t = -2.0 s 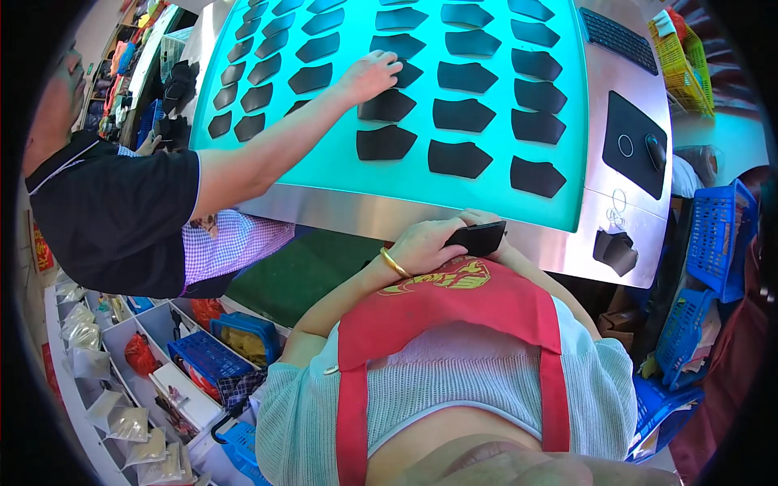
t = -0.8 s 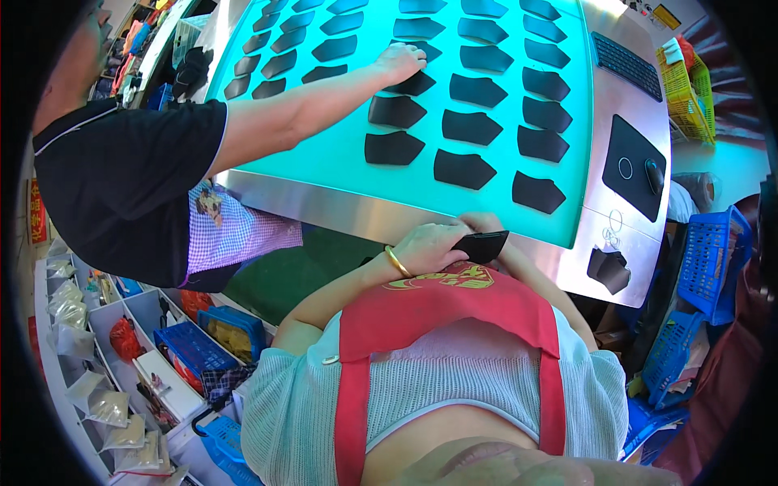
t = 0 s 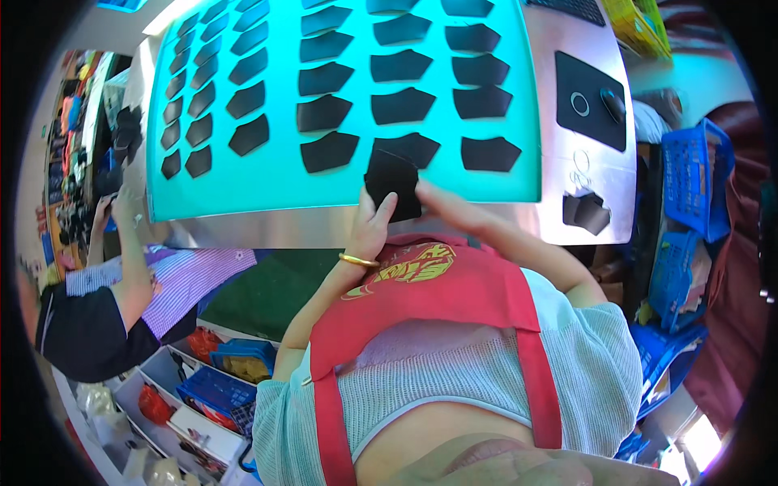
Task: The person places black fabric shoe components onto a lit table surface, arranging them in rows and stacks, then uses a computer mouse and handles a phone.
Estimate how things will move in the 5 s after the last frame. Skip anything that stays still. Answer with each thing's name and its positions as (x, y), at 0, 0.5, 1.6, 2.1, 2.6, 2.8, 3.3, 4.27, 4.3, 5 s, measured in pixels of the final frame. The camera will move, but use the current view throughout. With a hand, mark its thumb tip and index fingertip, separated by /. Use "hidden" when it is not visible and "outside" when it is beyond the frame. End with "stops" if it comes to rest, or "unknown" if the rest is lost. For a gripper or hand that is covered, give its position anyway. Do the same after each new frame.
stack of black fabric pieces: (393, 183) (551, 226) (589, 199) stops
computer mouse: (613, 104) (613, 104) (622, 91) (606, 93) (605, 91) (605, 92) (606, 92) (612, 82) (610, 78) hidden
left hand: (394, 193)/(385, 173) (533, 232)/(530, 212) (444, 141)/(433, 127) (383, 197)/(366, 201) (383, 196)/(364, 200) unknown
right hand: (415, 185)/(400, 176) (548, 232)/(546, 223) (607, 96)/(619, 81) (592, 94)/(606, 83) (591, 92)/(605, 82) (592, 92)/(606, 82) (594, 86)/(606, 79) (598, 77)/(609, 70) (598, 72)/(609, 66) (604, 82)/(616, 78)

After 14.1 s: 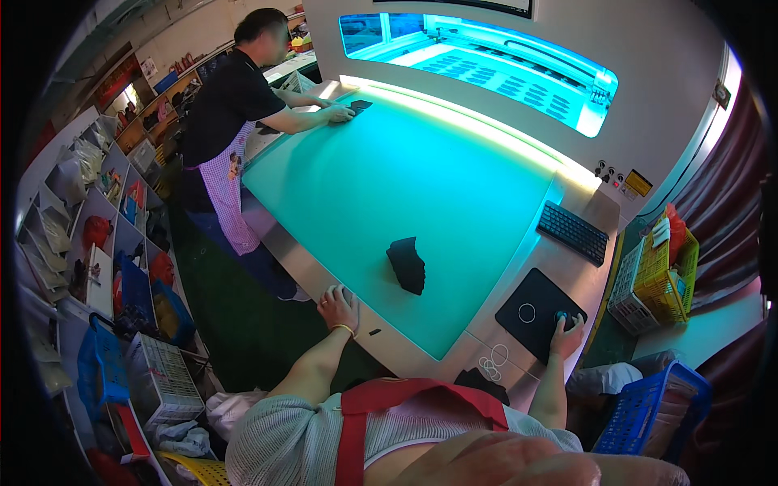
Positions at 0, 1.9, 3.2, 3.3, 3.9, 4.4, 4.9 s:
computer mouse: (564, 321) hidden (565, 305) stops
stack of black fabric pieces: (406, 265) (411, 267) (363, 240) (366, 237) (452, 150) (449, 150) (435, 169)
left hand: (353, 296)/(340, 285) (393, 276)/(390, 277) (354, 256)/(365, 236) (357, 251)/(367, 234) (446, 152)/(453, 132) (445, 151)/(454, 137) (430, 174)/(443, 151)
right hand: (564, 317)/(580, 314) (428, 258)/(440, 261) (361, 241)/(374, 230) (364, 232)/(377, 227) (458, 137)/(465, 142) (456, 135)/(459, 141) (443, 155)/(450, 155)

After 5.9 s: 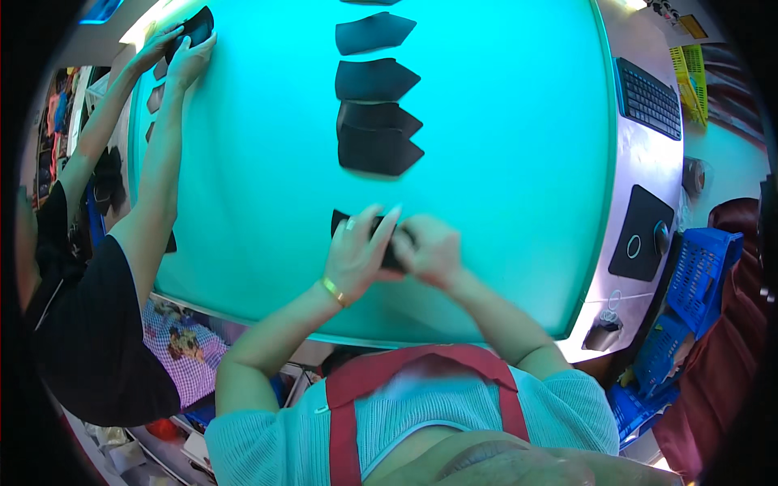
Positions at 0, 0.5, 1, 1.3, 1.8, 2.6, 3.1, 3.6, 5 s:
stack of black fabric pieces: (379, 241) (475, 14) (460, 244) (461, 298) (539, 19) hidden hidden hidden hidden
black fabric shoe piece: hidden hidden (475, 189) (475, 189) (475, 189) (475, 189) (475, 189) (465, 187) (466, 212)
black fabric shoe piece: hidden hidden hidden (467, 225) (475, 238) (477, 221) (454, 226) (461, 252) (461, 252)
black fabric shoe piece: hidden hidden hidden (462, 254) (471, 268) (472, 256) (460, 280) (451, 287) (451, 287)
black fabric shoe piece: hidden hidden hidden hidden hidden (539, 246) (538, 281) stops
left hand: (402, 256)/(404, 201) (474, 24)/outside (455, 266)/(454, 224) (462, 309)/(456, 284) (468, 265)/(472, 221) (463, 247)/(474, 215) (444, 268)/(448, 253) (390, 184)/(383, 166) (367, 52)/(368, 37)
right hand: (398, 218)/(408, 211) outside (469, 238)/(472, 217) (469, 283)/(475, 282) outside (522, 262)/(537, 231) (474, 249)/(477, 214) (433, 220)/(444, 180) outside

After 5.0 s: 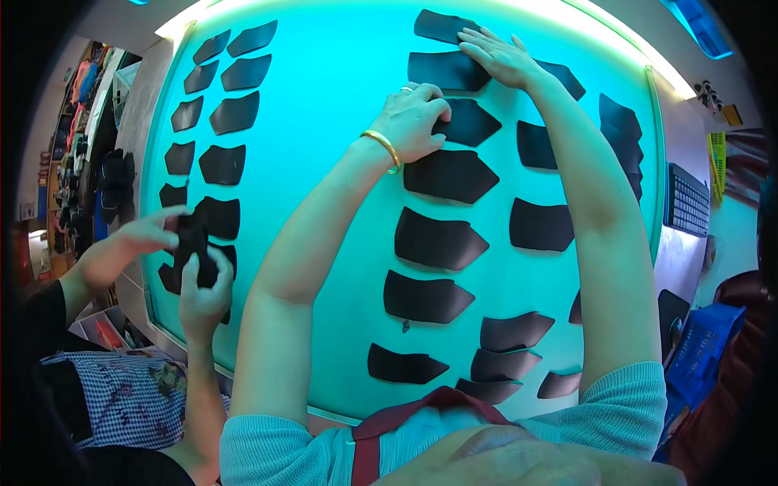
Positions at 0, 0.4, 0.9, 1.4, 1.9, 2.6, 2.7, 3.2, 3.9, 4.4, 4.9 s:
black fabric shoe piece: (515, 330) (515, 330) (515, 330) (515, 330) (515, 330) (515, 330) (515, 330) (515, 330) (515, 330) (526, 327) (509, 314)
left hand: (439, 134)/(442, 115) (464, 77)/(468, 67) (439, 125)/(439, 102) (438, 238)/(441, 220) (497, 338)/(505, 335) (594, 222)/(600, 210) (596, 220)/(602, 207) (566, 162)/(575, 141) (555, 240)/(568, 222) (514, 309)/(522, 296) (482, 312)/(492, 293)
right hand: (469, 48)/(467, 34) (545, 86)/(534, 67) (531, 177)/(541, 138) (556, 248)/(575, 211) (608, 213)/(617, 188) (618, 164)/(615, 141) (619, 160)/(616, 139) (610, 178)/(610, 151) (604, 258)/(617, 224) (561, 295)/(569, 259) (560, 322)/(579, 294)

